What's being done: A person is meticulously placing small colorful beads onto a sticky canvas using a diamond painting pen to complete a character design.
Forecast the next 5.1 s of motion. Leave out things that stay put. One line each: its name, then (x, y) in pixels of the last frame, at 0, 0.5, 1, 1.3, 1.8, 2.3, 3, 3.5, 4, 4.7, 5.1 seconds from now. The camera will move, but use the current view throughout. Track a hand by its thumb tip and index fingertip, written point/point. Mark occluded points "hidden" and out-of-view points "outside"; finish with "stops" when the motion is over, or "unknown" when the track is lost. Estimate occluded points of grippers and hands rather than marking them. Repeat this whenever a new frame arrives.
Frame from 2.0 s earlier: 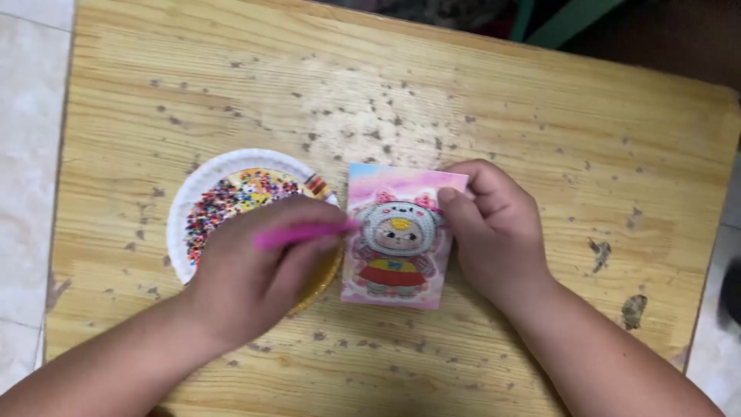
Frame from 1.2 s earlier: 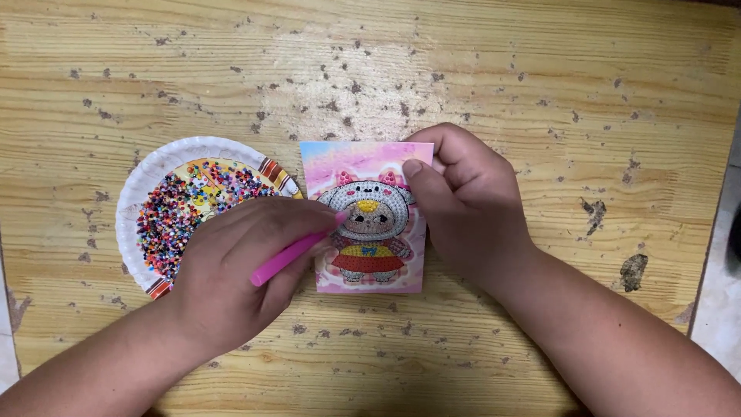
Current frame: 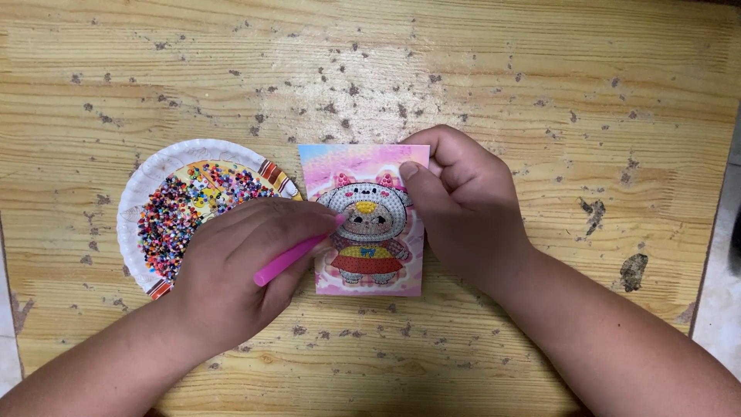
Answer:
pink diamond painting pen: (300, 249) (300, 248) (57, 156) (106, 147) (136, 154) (130, 152) (137, 159) (292, 258) (299, 255) stops
left hand: (326, 252)/(331, 228) (319, 248)/(334, 225) (115, 154)/(129, 155) (153, 176)/(149, 169) (166, 182)/(162, 181) (160, 181)/(158, 175) (197, 192)/(189, 185) (324, 254)/(328, 230) (330, 251)/(334, 227) (327, 249)/(334, 227) (326, 246)/(333, 228)
right hand: (409, 168)/(395, 168) (409, 168)/(395, 168) (415, 166)/(403, 164) (422, 161)/(414, 165) (424, 160)/(415, 164) (424, 162)/(416, 165) (421, 161)/(412, 164) (415, 165)/(404, 165) stops

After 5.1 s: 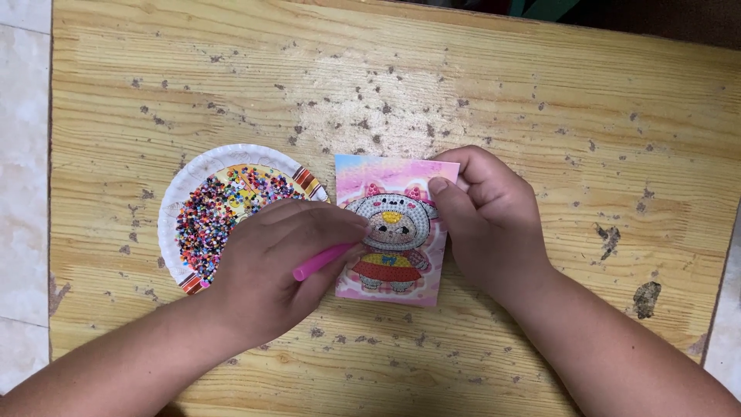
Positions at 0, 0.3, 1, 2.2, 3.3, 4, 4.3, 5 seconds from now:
pink diamond painting pen: (328, 256) (187, 193) (175, 143) (183, 147) (208, 159) (210, 160) (204, 160) (243, 225)
left hand: (355, 251)/(363, 234) (241, 188)/(250, 182) (205, 173)/(206, 173) (213, 179)/(212, 175) (232, 180)/(232, 177) (234, 181)/(234, 175) (230, 178)/(228, 178) (285, 229)/(295, 210)
right hand: (439, 183)/(428, 184) (439, 180)/(431, 183) (452, 179)/(444, 182) (449, 178)/(441, 181) stops

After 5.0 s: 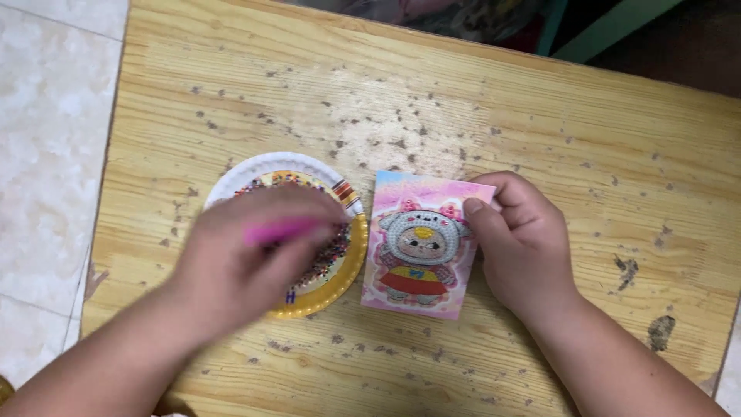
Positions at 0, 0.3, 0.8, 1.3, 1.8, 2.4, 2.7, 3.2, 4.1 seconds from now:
pink diamond painting pen: (289, 229) (356, 297) (365, 291) (367, 287) (299, 239) (258, 160) (250, 153) (293, 193) (308, 206)
left hand: (326, 236)/(338, 219) (376, 280)/(399, 269) (387, 275)/(405, 266) (386, 272)/(406, 263) (340, 240)/(357, 231) (283, 191)/(284, 189) (278, 184)/(278, 184) (321, 216)/(321, 208) (330, 228)/(328, 223)

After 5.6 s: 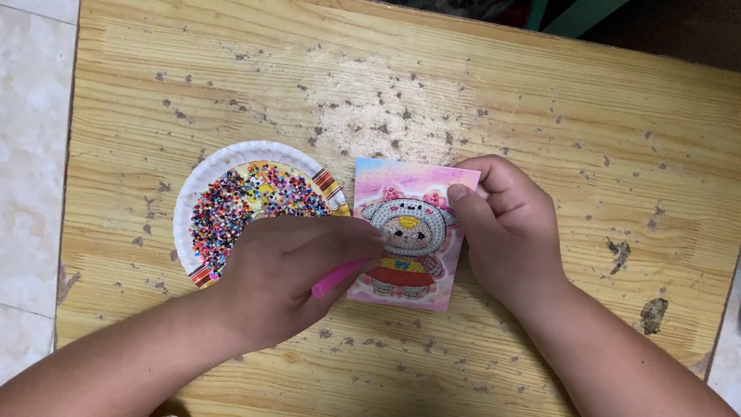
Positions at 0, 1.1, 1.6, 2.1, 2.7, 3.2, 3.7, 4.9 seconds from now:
pink diamond painting pen: (343, 272) (338, 257) (343, 261) (343, 262) (344, 260) (333, 250) (378, 281) (246, 235)
left hand: (366, 270)/(379, 252) (368, 260)/(377, 236) (370, 261)/(383, 240) (370, 260)/(381, 238) (372, 260)/(379, 241) (365, 253)/(366, 249) (377, 259)/(384, 243) (242, 239)/(249, 235)

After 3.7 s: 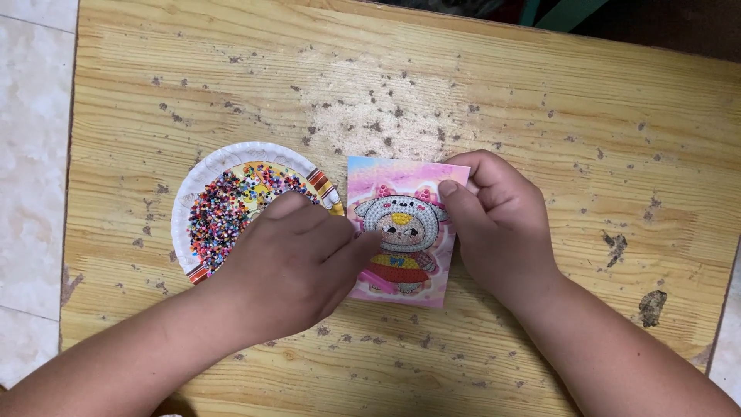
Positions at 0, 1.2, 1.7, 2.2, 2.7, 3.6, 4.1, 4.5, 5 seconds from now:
pink diamond painting pen: (370, 277) (240, 234) (334, 308) (239, 255) (212, 180) (267, 191) (219, 162) (185, 165) (191, 248)
left hand: (369, 255)/(376, 239) (236, 237)/(243, 233) (328, 269)/(362, 246) (271, 231)/(232, 241) (247, 193)/(269, 195) (277, 210)/(232, 243) (236, 187)/(231, 214) (215, 183)/(228, 174) (223, 250)/(225, 240)

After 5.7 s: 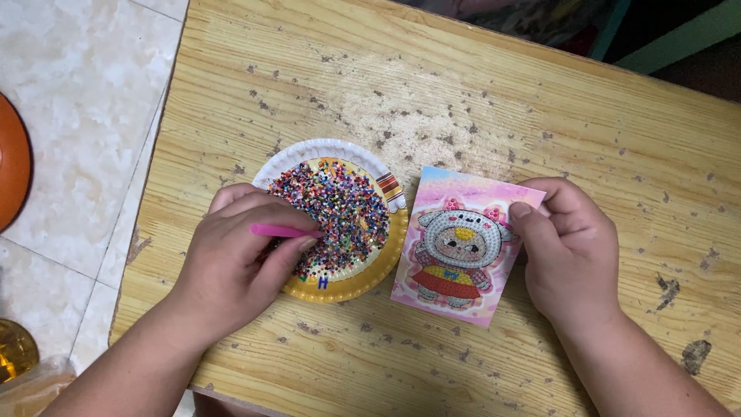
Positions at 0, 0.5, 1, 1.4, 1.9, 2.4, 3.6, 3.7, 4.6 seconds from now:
pink diamond painting pen: (287, 232) (384, 272) (432, 281) (430, 280) (434, 279) (434, 277) (211, 42) stops
left hand: (311, 237)/(314, 230) (415, 279)/(425, 267) (457, 274)/(466, 265) (459, 273)/(464, 267) (458, 271)/(464, 267) (460, 269)/(467, 262) (233, 39)/(230, 44) (234, 38)/(232, 44) (235, 37)/(236, 41)
right hand: (518, 207)/(511, 206) (508, 204)/(498, 202) (505, 207)/(494, 203) (507, 207)/(495, 205) (506, 207)/(494, 205) (506, 206)/(494, 204) (513, 203)/(502, 199) (514, 202)/(502, 198) (529, 203)/(523, 203)

